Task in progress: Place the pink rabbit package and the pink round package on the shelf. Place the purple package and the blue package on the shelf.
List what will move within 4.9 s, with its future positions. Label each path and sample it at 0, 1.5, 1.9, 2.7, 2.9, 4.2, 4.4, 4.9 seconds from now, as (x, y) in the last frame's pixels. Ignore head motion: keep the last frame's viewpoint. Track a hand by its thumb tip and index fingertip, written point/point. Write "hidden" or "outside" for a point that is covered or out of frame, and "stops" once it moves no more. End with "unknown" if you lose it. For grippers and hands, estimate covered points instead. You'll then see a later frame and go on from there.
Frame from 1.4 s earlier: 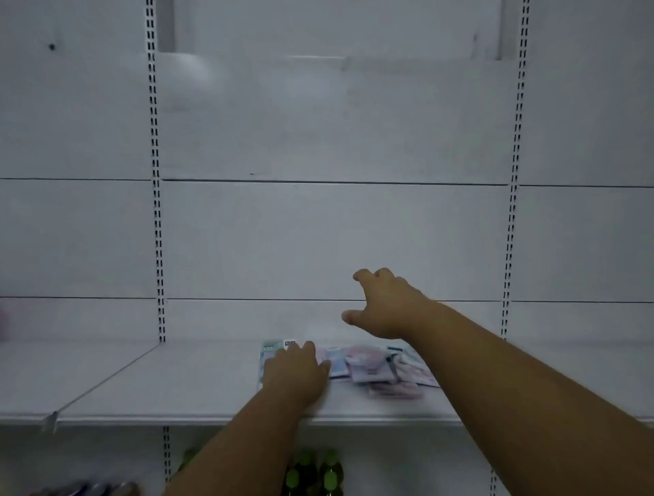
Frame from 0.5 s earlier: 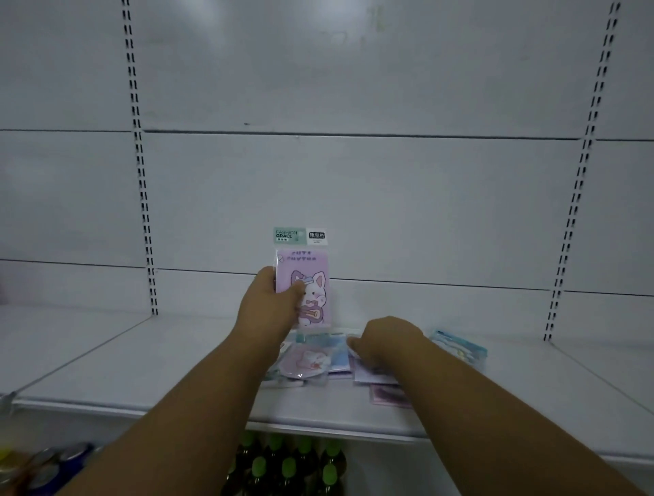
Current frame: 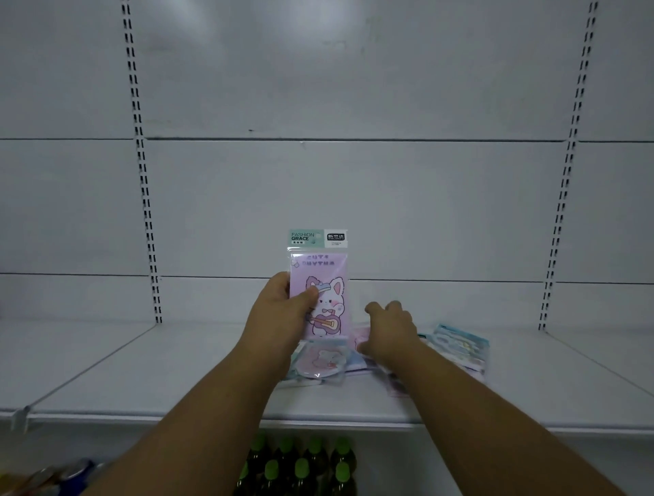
lilac rabbit package: (319, 287) outside outside outside stops
pink round bear package: (362, 336) outside outside outside outside hidden hidden hidden
purple cartoon girl package: (389, 363) (389, 363) (389, 363) (389, 363) (389, 363) (389, 363) (395, 357) (409, 343)
left hand: (312, 284)/(316, 280) outside outside outside outside (528, 355)/(506, 351) (456, 345)/(427, 340) (432, 347)/(388, 338)
right hand: (355, 344)/(370, 310) outside outside outside outside (586, 318)/(563, 290) (538, 320)/(524, 297) (483, 314)/(476, 302)

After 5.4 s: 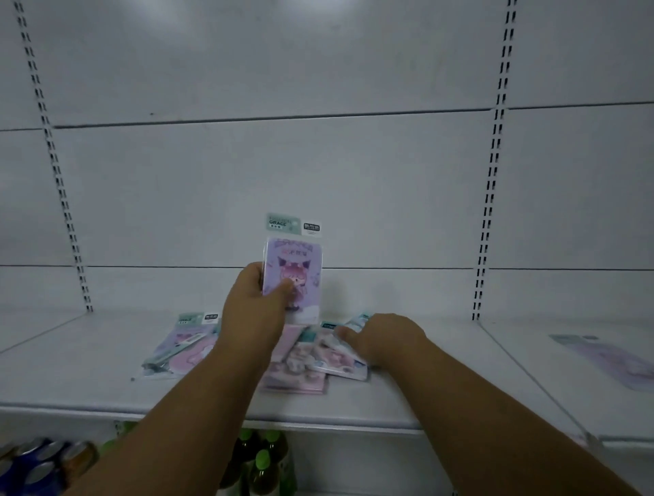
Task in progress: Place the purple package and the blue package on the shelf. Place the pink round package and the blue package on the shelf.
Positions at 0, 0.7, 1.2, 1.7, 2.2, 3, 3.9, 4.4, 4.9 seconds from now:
purple cartoon girl package: (293, 270) (308, 292) (560, 314) (623, 357) (614, 363) stops
pale blue package with teal header: (349, 335) (385, 275) outside outside outside outside outside stops
pink round bear package: (191, 356) (191, 356) (191, 356) (191, 356) (191, 356) (191, 356) (191, 356) (191, 356) (211, 345)
left hand: (290, 283)/(289, 276) (305, 301)/(301, 288) (564, 321)/(551, 312) (633, 353)/(600, 347) (644, 251)/outside outside (572, 344)/(541, 327) (327, 362)/(305, 353) (272, 341)/(245, 334)
right hand: (331, 325)/(353, 333) (395, 301)/(389, 295) outside outside outside outside (637, 288)/(617, 259) (376, 305)/(377, 278) (297, 292)/(308, 272)

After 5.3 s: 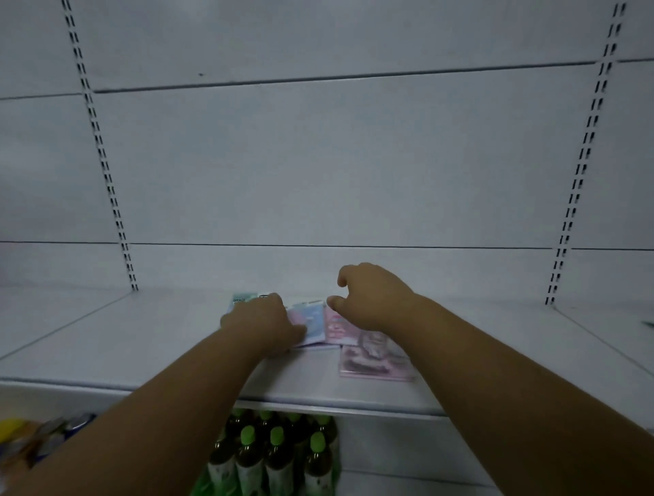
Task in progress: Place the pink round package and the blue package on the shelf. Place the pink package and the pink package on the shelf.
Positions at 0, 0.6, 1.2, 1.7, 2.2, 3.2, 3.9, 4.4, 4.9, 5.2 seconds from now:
pink round bear package: (295, 319) (235, 274) (309, 286) (623, 311) outside outside hidden hidden hidden hidden
blue cartoon girl package: (312, 322) (296, 326) (391, 249) outside outside outside stops
pink cartoon girl package: (340, 325) (340, 325) (340, 325) (340, 325) (340, 325) (340, 325) (340, 325) (340, 325) (350, 317) (336, 303)
left hand: (307, 323)/(276, 312) (232, 276)/(232, 268) (305, 286)/(300, 268) (579, 308)/(579, 285) outside outside outside (436, 362)/(414, 351) (366, 335)/(333, 321) (327, 304)/(324, 302)
right hand: (329, 296)/(342, 284) (289, 324)/(311, 316) (398, 261)/(396, 258) outside outside outside outside (492, 300)/(482, 261) (381, 264)/(387, 242) (375, 269)/(386, 252)

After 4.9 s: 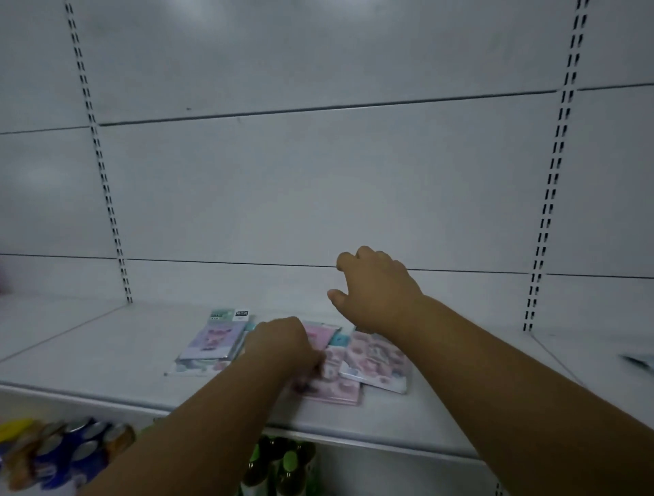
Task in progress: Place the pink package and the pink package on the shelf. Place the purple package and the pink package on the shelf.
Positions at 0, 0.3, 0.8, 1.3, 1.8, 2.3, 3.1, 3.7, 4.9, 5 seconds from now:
pink cartoon girl package: (319, 336) (307, 322) (295, 271) (329, 280) (647, 339) outside outside outside stops
pink unicorn package with teal header: (376, 361) (376, 361) (359, 345) (425, 286) outside outside outside outside hidden hidden
left hand: (324, 355)/(296, 340) (290, 323)/(289, 321) (260, 278)/(259, 269) (293, 285)/(292, 278) (638, 342)/(645, 352) outside outside outside (327, 373)/(310, 366) (304, 359)/(289, 353)
right hand: (329, 287)/(341, 266) (330, 291)/(346, 275) (337, 354)/(376, 359) (440, 311)/(436, 312) outside outside outside outside (358, 322)/(356, 288) (332, 313)/(332, 284)

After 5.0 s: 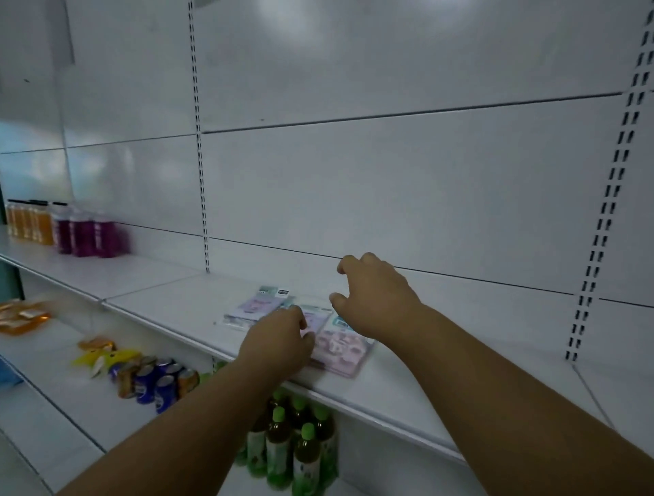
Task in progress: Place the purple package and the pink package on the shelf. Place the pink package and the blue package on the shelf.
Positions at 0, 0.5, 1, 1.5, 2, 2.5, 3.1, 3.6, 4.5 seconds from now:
purple cartoon girl package: (261, 304) (271, 299) (244, 248) (251, 248) (469, 294) outside outside outside outside
lilac cartoon girl package: (313, 319) (313, 319) (295, 319) (309, 267) (565, 324) outside outside hidden hidden
left hand: (313, 330)/(304, 324) (274, 304)/(251, 295) (229, 254)/(229, 253) (234, 255)/(235, 250) (447, 304)/(448, 297) outside outside outside (409, 341)/(392, 332)
right hand: (333, 290)/(341, 268) (299, 282)/(311, 273) (290, 319)/(305, 320) (310, 275)/(309, 265) (579, 339)/(572, 325) outside outside outside (429, 286)/(443, 264)

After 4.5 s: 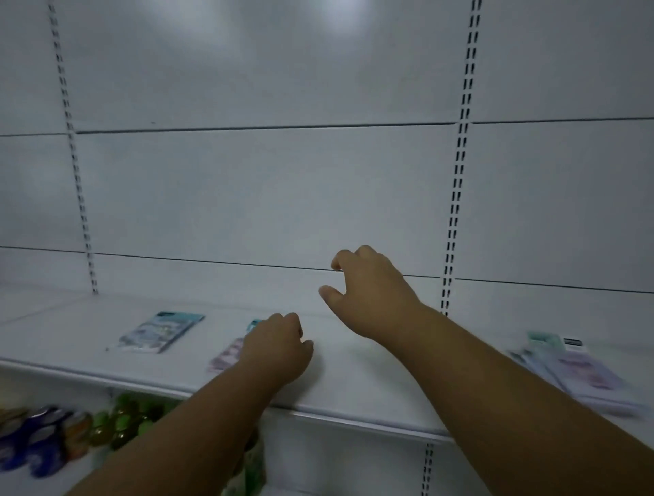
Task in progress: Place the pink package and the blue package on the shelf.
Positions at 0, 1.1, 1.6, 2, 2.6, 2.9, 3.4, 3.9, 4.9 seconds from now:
pink star package with teal header: (233, 350) (72, 272) (44, 262) (99, 270) (424, 324) (619, 334) outside outside outside
pale blue package with teal header: (158, 331) (158, 331) (146, 332) (178, 272) (535, 327) outside outside outside outside
left hand: (313, 334)/(299, 328) (62, 280)/(47, 266) (35, 272)/(16, 257) (89, 276)/(78, 264) (400, 336)/(399, 314) (596, 337)/(590, 316) outside outside outside
right hand: (320, 282)/(333, 261) (148, 302)/(164, 292) (115, 331)/(163, 317) (169, 275)/(174, 265) (544, 340)/(565, 326) outside outside outside outside

